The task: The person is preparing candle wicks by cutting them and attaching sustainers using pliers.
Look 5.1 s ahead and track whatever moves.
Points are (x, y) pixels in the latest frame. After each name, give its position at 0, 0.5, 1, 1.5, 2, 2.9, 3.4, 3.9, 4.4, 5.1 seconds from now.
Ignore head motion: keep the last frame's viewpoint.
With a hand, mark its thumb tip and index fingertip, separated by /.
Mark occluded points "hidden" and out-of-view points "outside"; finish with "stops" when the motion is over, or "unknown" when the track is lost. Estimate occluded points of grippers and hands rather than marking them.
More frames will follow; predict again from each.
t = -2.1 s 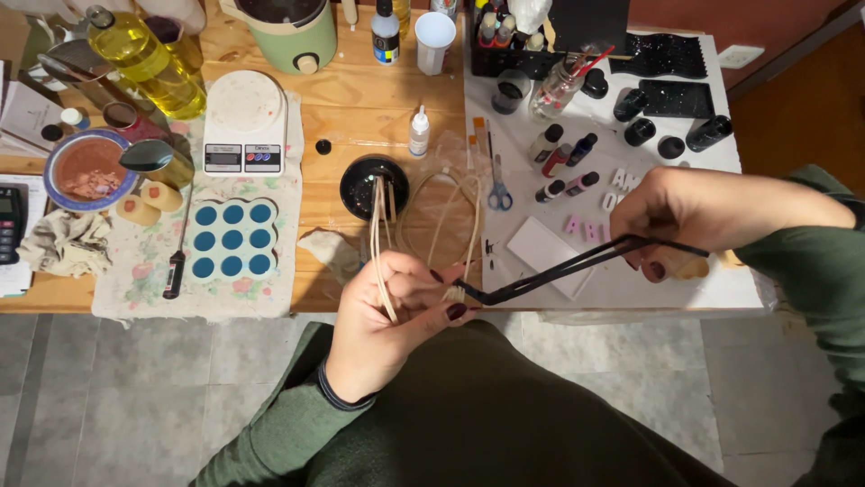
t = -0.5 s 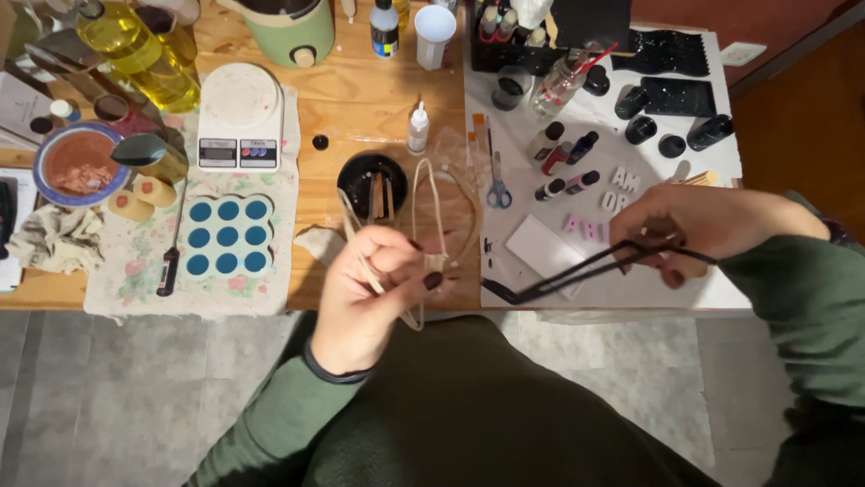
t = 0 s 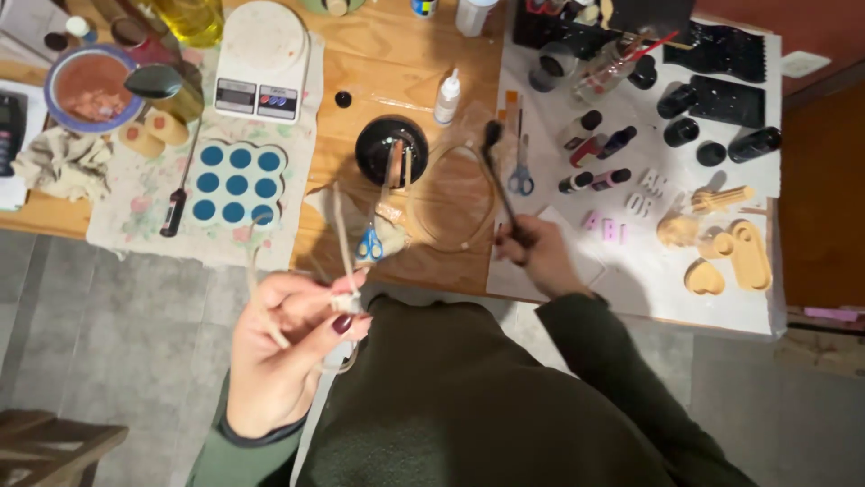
black wick trimmer: (501, 193) (416, 215) (376, 252) (444, 242) (405, 245) (429, 237) (493, 246) (506, 249) (501, 245) (536, 182)
long cream wick string: (324, 298) (293, 365) (335, 354) (367, 348) (346, 353) (324, 331) (332, 279) (378, 261) (375, 271) (331, 283)
left hand: (339, 324)/(322, 297) (315, 375)/(299, 361) (358, 365)/(341, 351) (368, 372)/(362, 355) (350, 372)/(349, 356) (338, 344)/(334, 331) (361, 275)/(356, 266) (416, 255)/(412, 250) (396, 267)/(394, 261) (303, 309)/(346, 291)
right hand: (503, 246)/(500, 241) (427, 252)/(434, 247) (392, 305)/(404, 295) (450, 302)/(462, 291) (421, 258)/(437, 255) (441, 255)/(449, 249) (492, 264)/(509, 265) (505, 263)/(520, 266) (502, 261)/(515, 262) (495, 233)/(521, 223)

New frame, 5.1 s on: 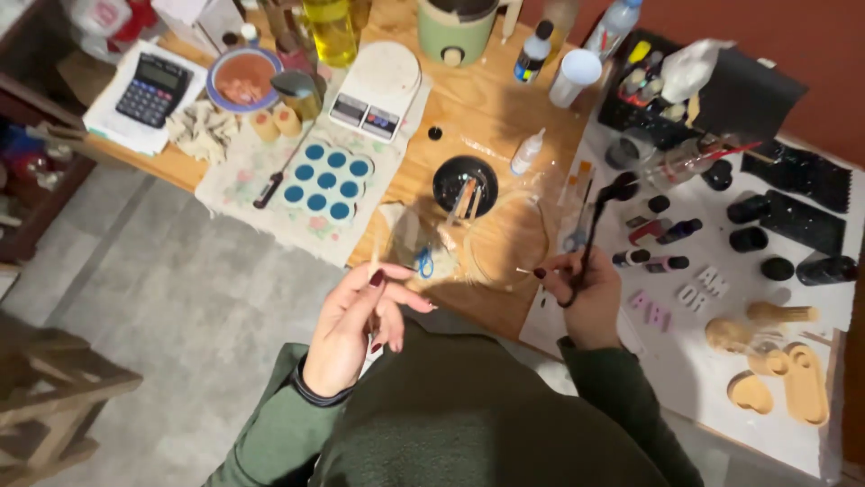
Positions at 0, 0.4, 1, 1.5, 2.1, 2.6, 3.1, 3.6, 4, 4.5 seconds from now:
black wick trimmer: (592, 237) (709, 189) (627, 209) (646, 159) (524, 231) (491, 216) (482, 228) (649, 231) (646, 298) (493, 252)
long cream wick string: (392, 271) (475, 230) (492, 231) (476, 250) (475, 243) (474, 248) (469, 246) (466, 241) (457, 236) (446, 237)
left hand: (371, 276)/(407, 274) (430, 260)/(468, 264) (459, 284)/(467, 293) (478, 286)/(502, 273) (499, 269)/(526, 255) (507, 278)/(537, 252) (506, 276)/(535, 252) (500, 273)/(521, 239) (485, 272)/(509, 254) (503, 272)/(516, 263)
right hand: (543, 274)/(569, 271) (576, 255)/(618, 248) (560, 211)/(596, 218) (563, 179)/(605, 189) (543, 262)/(549, 234) (527, 260)/(555, 245) (519, 273)/(562, 258) (610, 280)/(625, 268) (655, 361)/(646, 350) (519, 306)/(520, 249)

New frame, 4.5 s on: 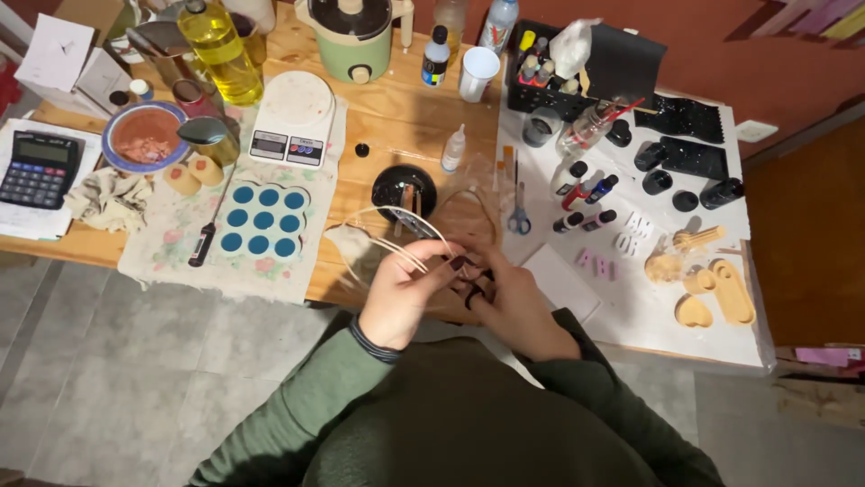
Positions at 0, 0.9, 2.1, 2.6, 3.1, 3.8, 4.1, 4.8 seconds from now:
black wick trimmer: (439, 250) (439, 232) (601, 268) (598, 248) (576, 287) (572, 289) (570, 293) (588, 255)
long cream wick string: (392, 246) (402, 235) (381, 255) (372, 249) (409, 265) (414, 267) (416, 269) (382, 248)
left hand: (453, 266)/(463, 255) (454, 249)/(460, 236) (436, 298)/(462, 261) (432, 291)/(457, 237) (449, 329)/(496, 284) (449, 325)/(498, 288) (448, 327)/(498, 293) (440, 286)/(462, 231)
right hand: (476, 294)/(463, 242) (477, 287)/(475, 247) (705, 282)/(642, 255) (668, 283)/(607, 235) (684, 284)/(623, 284) (670, 279)/(611, 275) (673, 281)/(645, 291) (603, 271)/(596, 268)

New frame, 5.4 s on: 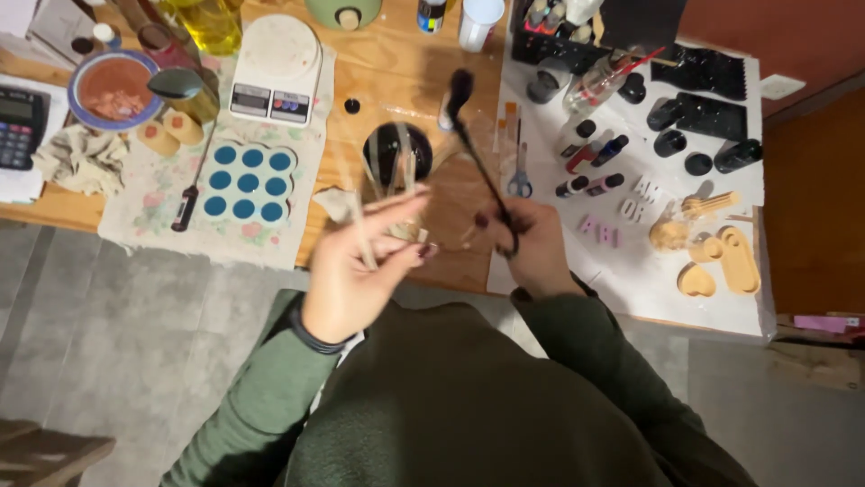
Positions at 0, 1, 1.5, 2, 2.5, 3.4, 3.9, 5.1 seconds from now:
black wick trimmer: (480, 162) (437, 188) (422, 198) (471, 175) (438, 175) (437, 175) (584, 252) (566, 262)
long cream wick string: (368, 237) (377, 236) (375, 240) (374, 238) (382, 238) (379, 232) (377, 243) (417, 245)
left hand: (413, 252)/(418, 199) (434, 254)/(437, 203) (435, 261)/(442, 225) (428, 258)/(442, 236) (432, 255)/(450, 232) (437, 262)/(447, 223) (426, 292)/(447, 217) (453, 320)/(487, 276)
right hand: (474, 231)/(474, 230) (465, 245)/(456, 238) (456, 252)/(447, 240) (479, 243)/(480, 243) (468, 241)/(458, 230) (472, 239)/(463, 226) (658, 275)/(614, 242) (639, 278)/(630, 254)

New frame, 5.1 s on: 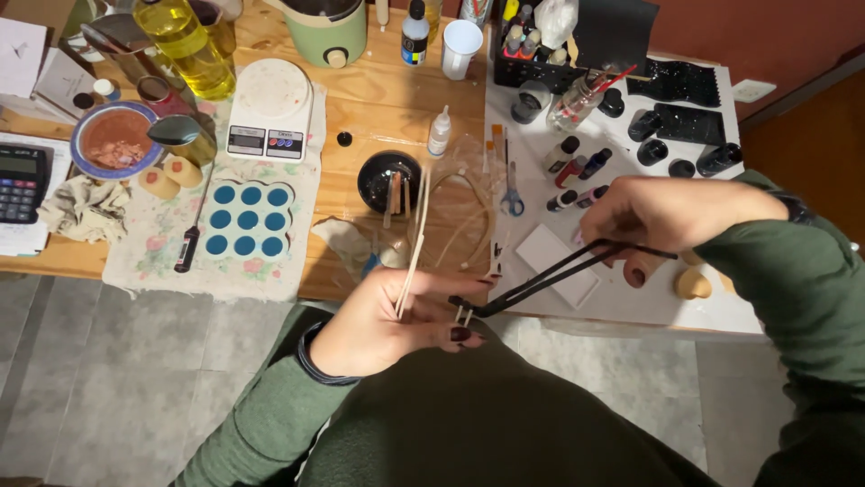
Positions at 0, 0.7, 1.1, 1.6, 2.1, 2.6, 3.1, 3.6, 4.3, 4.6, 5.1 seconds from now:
black wick trimmer: (557, 273) (474, 198) (440, 204) (447, 228) (405, 225) (442, 196) (428, 188) (424, 192) (560, 252) (544, 264) (544, 274)
long cream wick string: (412, 264) (374, 248) (361, 269) (321, 288) (380, 254) (371, 250) (377, 252) (377, 253) (370, 269) (388, 269) (411, 280)
left hand: (450, 334)/(481, 290) (427, 285)/(429, 224) (405, 291)/(398, 241) (380, 306)/(368, 254) (422, 289)/(414, 241) (417, 279)/(425, 248) (423, 272)/(427, 241) (425, 268)/(425, 245) (418, 307)/(422, 236) (421, 323)/(448, 269) (437, 346)/(477, 297)
right hand: (627, 285)/(617, 263) (503, 264)/(493, 251) (449, 257)/(447, 257) (461, 256)/(447, 244) (437, 274)/(431, 262) (451, 259)/(450, 259) (445, 248)/(436, 244) (439, 250)/(433, 249) (629, 280)/(586, 254) (612, 283)/(576, 258) (619, 294)/(587, 261)

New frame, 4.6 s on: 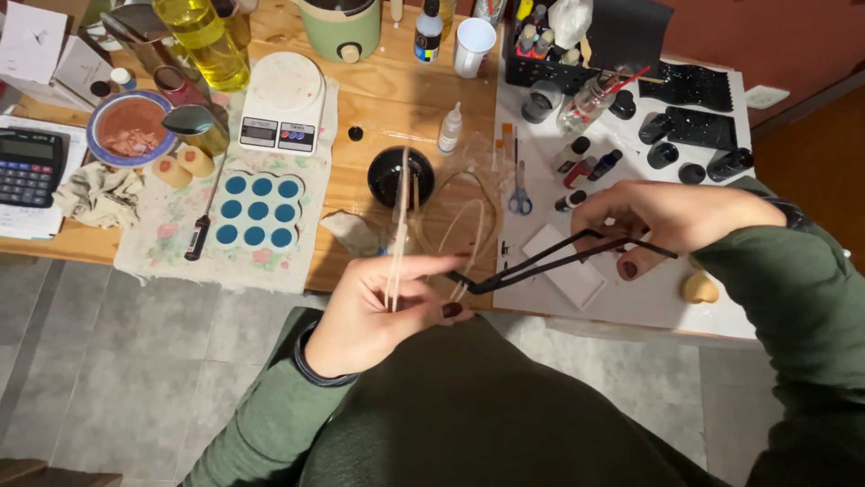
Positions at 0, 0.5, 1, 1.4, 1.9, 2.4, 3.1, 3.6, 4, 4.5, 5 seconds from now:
black wick trimmer: (554, 257) (553, 267) (559, 279) (557, 276) (561, 273) (565, 272) (548, 225) (471, 220) (474, 216) (515, 138) (528, 163)
long cream wick string: (399, 257) (421, 268) (425, 268) (425, 266) (427, 266) (430, 266) (325, 308) (290, 337) (314, 319) (316, 320) (368, 267)
left hand: (430, 311)/(458, 258) (445, 334)/(487, 286) (446, 335)/(487, 289) (445, 334)/(489, 286) (447, 334)/(491, 290) (453, 332)/(497, 290) (356, 362)/(381, 288) (345, 399)/(358, 328) (365, 362)/(376, 304) (369, 360)/(376, 304) (411, 319)/(421, 261)
right hand: (622, 278)/(586, 252) (629, 289)/(598, 255) (627, 293)/(628, 268) (625, 294)/(606, 259) (639, 293)/(603, 252) (638, 290)/(634, 258) (586, 277)/(575, 266) (480, 250)/(487, 246) (482, 246)/(490, 243) (530, 169)/(536, 164) (534, 220)/(534, 208)

